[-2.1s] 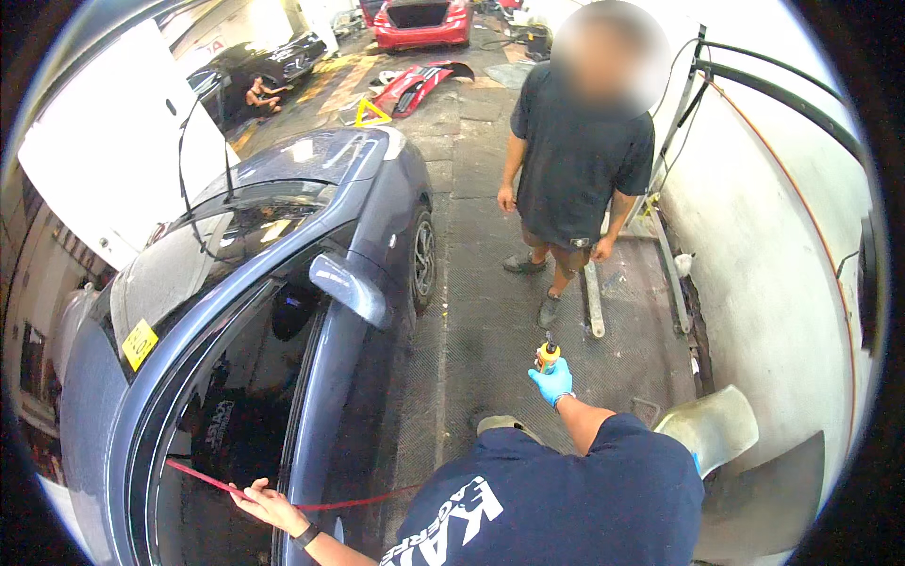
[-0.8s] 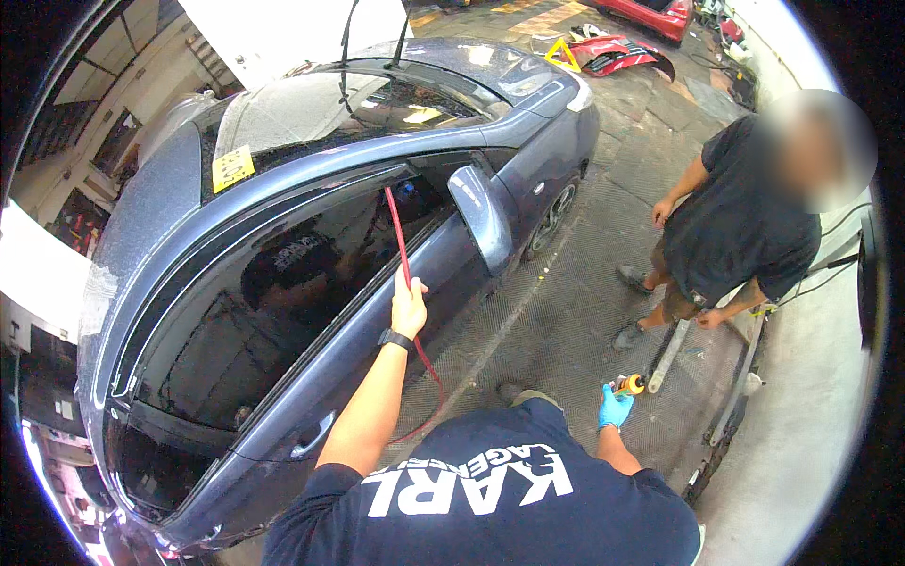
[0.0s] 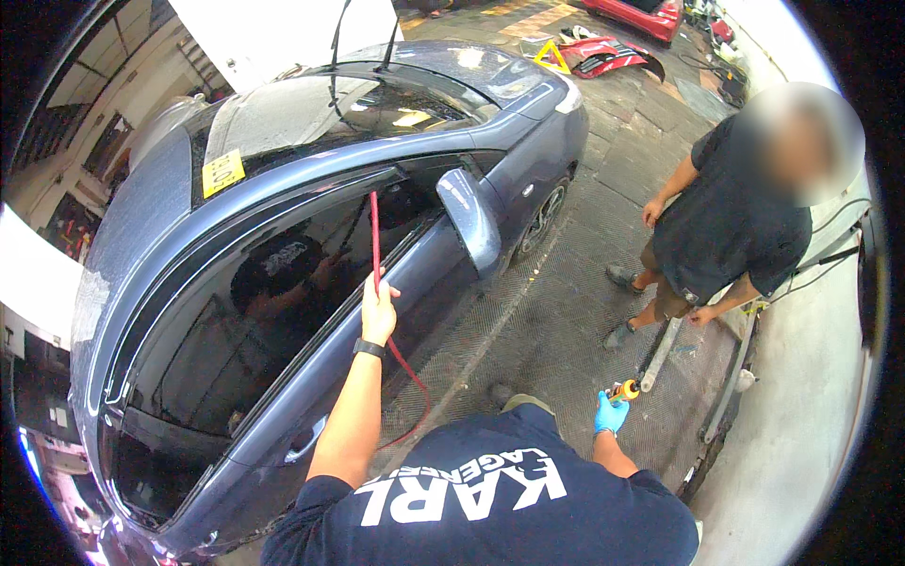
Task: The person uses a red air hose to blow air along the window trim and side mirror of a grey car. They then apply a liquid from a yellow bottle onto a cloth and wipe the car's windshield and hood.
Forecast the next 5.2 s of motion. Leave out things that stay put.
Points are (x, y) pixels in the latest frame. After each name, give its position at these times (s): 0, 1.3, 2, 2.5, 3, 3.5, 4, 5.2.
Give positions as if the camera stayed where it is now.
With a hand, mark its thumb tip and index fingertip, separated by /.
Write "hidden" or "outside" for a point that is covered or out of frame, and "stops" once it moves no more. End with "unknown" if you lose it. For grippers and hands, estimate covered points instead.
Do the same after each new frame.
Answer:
red hose: (376, 262) (246, 327) (177, 414) (174, 441) (208, 457) (185, 455) (206, 478) (213, 446)
yellow bottle: (625, 391) (604, 363) (575, 382) (578, 381) (572, 384) (569, 385) (572, 392) (591, 416)
left hand: (384, 282)/(381, 268) (255, 344)/(257, 333) (186, 427)/(187, 415) (185, 452)/(185, 441) (218, 467)/(219, 458) (196, 467)/(197, 457) (216, 488)/(215, 478) (225, 458)/(225, 447)
right hand: (603, 392)/(616, 384) (578, 375)/(590, 361) (550, 391)/(559, 379) (551, 391)/(558, 383) (547, 398)/(558, 381) (541, 399)/(552, 382) (545, 404)/(553, 395) (564, 426)/(580, 407)

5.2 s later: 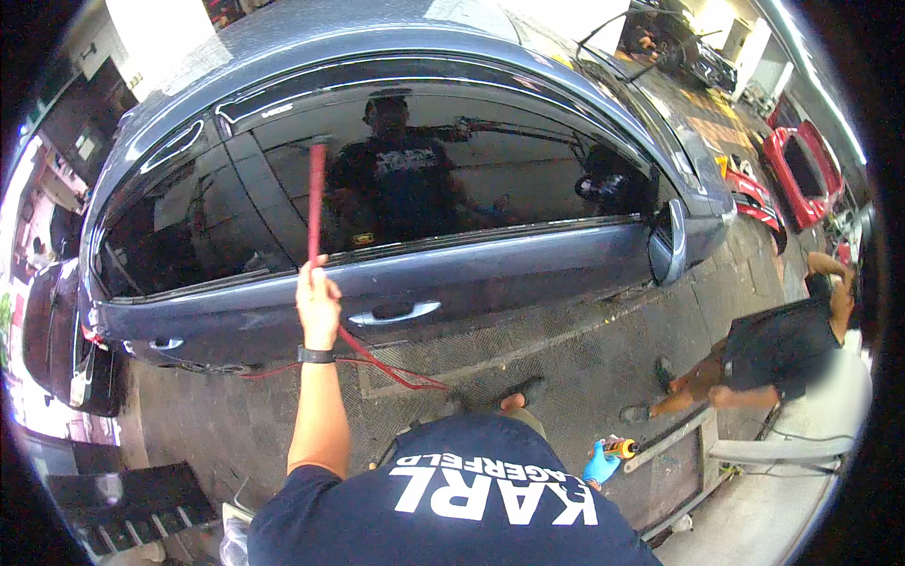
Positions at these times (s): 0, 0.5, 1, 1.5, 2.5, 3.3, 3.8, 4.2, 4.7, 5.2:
red hose: (314, 246) (331, 282) (326, 248) (329, 211) (360, 189) (464, 186) (496, 183) (525, 189) stops
yellow bottle: (622, 449) (620, 451) (624, 409) (622, 442) (623, 437) (635, 460) (656, 441) (667, 427) (654, 434) (648, 442)
left hand: (318, 269)/(324, 258) (332, 306)/(337, 296) (327, 271)/(334, 261) (337, 232)/(345, 224) (370, 213)/(376, 206) (472, 207)/(474, 200) (506, 204)/(502, 198) (534, 211)/(529, 204) stops
right hand: (598, 444)/(618, 437) (597, 444)/(612, 440) (599, 410)/(615, 403) (600, 439)/(622, 432) (601, 432)/(620, 427) (615, 453)/(627, 450) (641, 433)/(650, 437) (653, 420)/(659, 426) (640, 427)/(647, 434) (634, 434)/(639, 442)

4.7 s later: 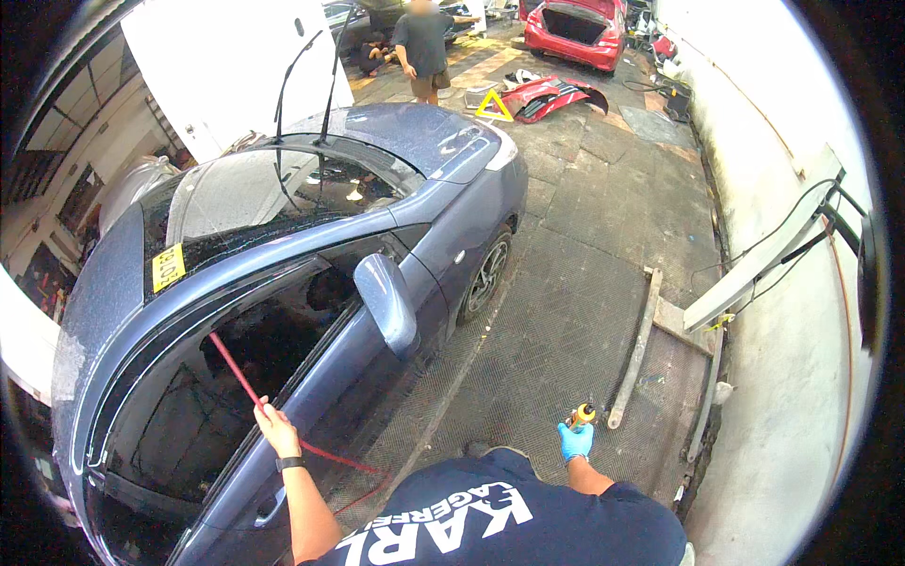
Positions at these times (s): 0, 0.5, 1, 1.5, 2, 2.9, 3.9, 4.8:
red hose: (249, 389) (250, 388) (263, 371) (294, 353) (318, 334) (331, 349) (328, 340) (327, 364)
yellow bottle: (581, 416) (582, 426) (589, 441) (589, 451) (587, 451) (598, 447) (597, 438) (588, 433)
left hand: (265, 404)/(266, 397) (262, 399)/(263, 391) (278, 385)/(281, 378) (302, 369)/(305, 364) (324, 354)/(327, 351) (341, 367)/(343, 363) (336, 356)/(336, 351) (328, 382)/(331, 379)
right hand: (559, 424)/(575, 420) (559, 434)/(574, 431) (564, 448)/(579, 446) (566, 457)/(583, 456) (565, 456)/(578, 456) (572, 455)/(584, 445) (571, 448)/(583, 444) (564, 442)/(576, 436)

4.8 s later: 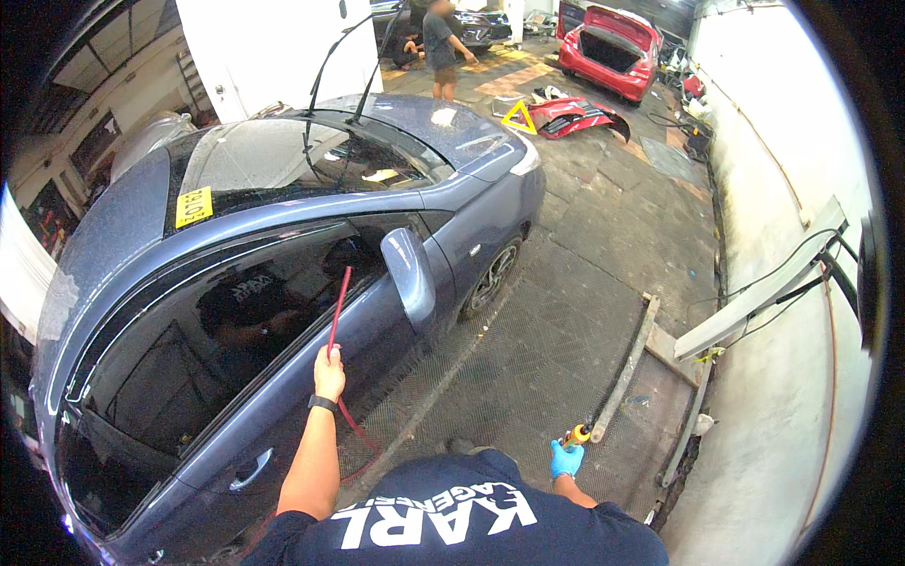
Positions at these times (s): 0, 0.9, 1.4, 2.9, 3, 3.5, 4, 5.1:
red hose: (334, 331) (296, 359) (288, 378) (204, 418) (195, 421) (142, 439) (137, 464) (113, 478)
yellow bottle: (577, 436) (576, 432) (573, 418) (559, 408) (558, 407) (548, 420) (545, 403) hidden
left hand: (333, 349)/(335, 347) (300, 374)/(305, 373) (294, 394)/(296, 392) (213, 429)/(219, 426) (206, 431)/(213, 427) (153, 444)/(159, 438) (146, 475)/(155, 470) (119, 490)/(127, 487)
right hand: (553, 442)/(564, 438) (550, 442)/(562, 436) (550, 428)/(559, 418) (537, 422)/(543, 409) (534, 425)/(540, 412) (529, 434)/(536, 424) (519, 423)/(526, 410) unknown

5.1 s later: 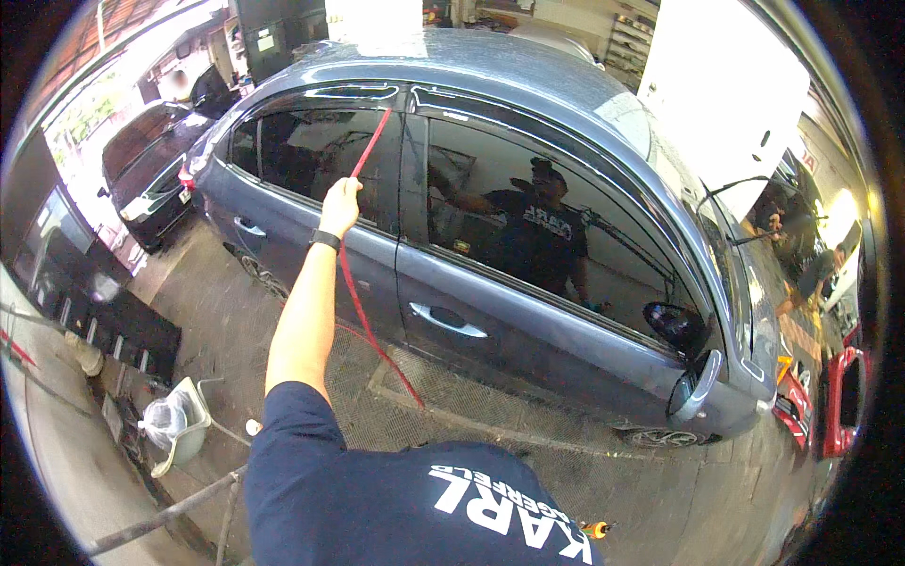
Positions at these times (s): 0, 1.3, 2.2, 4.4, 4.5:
red hose: (358, 167) (394, 91) (379, 80) (565, 119) (570, 121)
yellow bottle: hidden (574, 544) (571, 547) outside (568, 565)
left hand: (351, 178)/(356, 186) (380, 95)/(377, 112) (367, 85)/(364, 102) (552, 115)/(536, 126) (559, 119)/(542, 130)

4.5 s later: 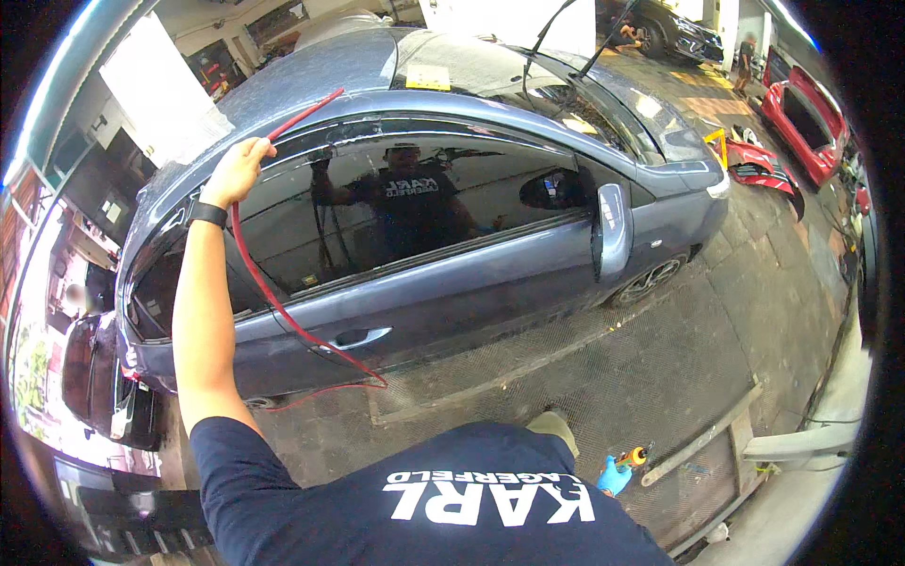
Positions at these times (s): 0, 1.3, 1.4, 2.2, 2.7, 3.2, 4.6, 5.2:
red hose: (281, 130) (455, 118) (473, 118) (586, 143) (613, 165) (499, 156) (445, 180) (280, 226)
yellow bottle: (635, 457) (684, 414) (683, 418) (681, 432) (684, 437) (679, 426) (658, 441) (650, 418)
left hand: (268, 140)/(270, 156) (447, 122)/(433, 138) (466, 123)/(451, 139) (577, 143)/(560, 150) (602, 165)/(590, 172) (488, 163)/(480, 177) (432, 192)/(431, 205) (277, 247)/(290, 252)
right hand: (612, 457)/(621, 458) (664, 416)/(671, 419) (663, 419)/(670, 422) (664, 430)/(671, 433) (669, 434)/(678, 442) (662, 425)/(673, 432) (637, 442)/(650, 449) (630, 424)/(644, 427)

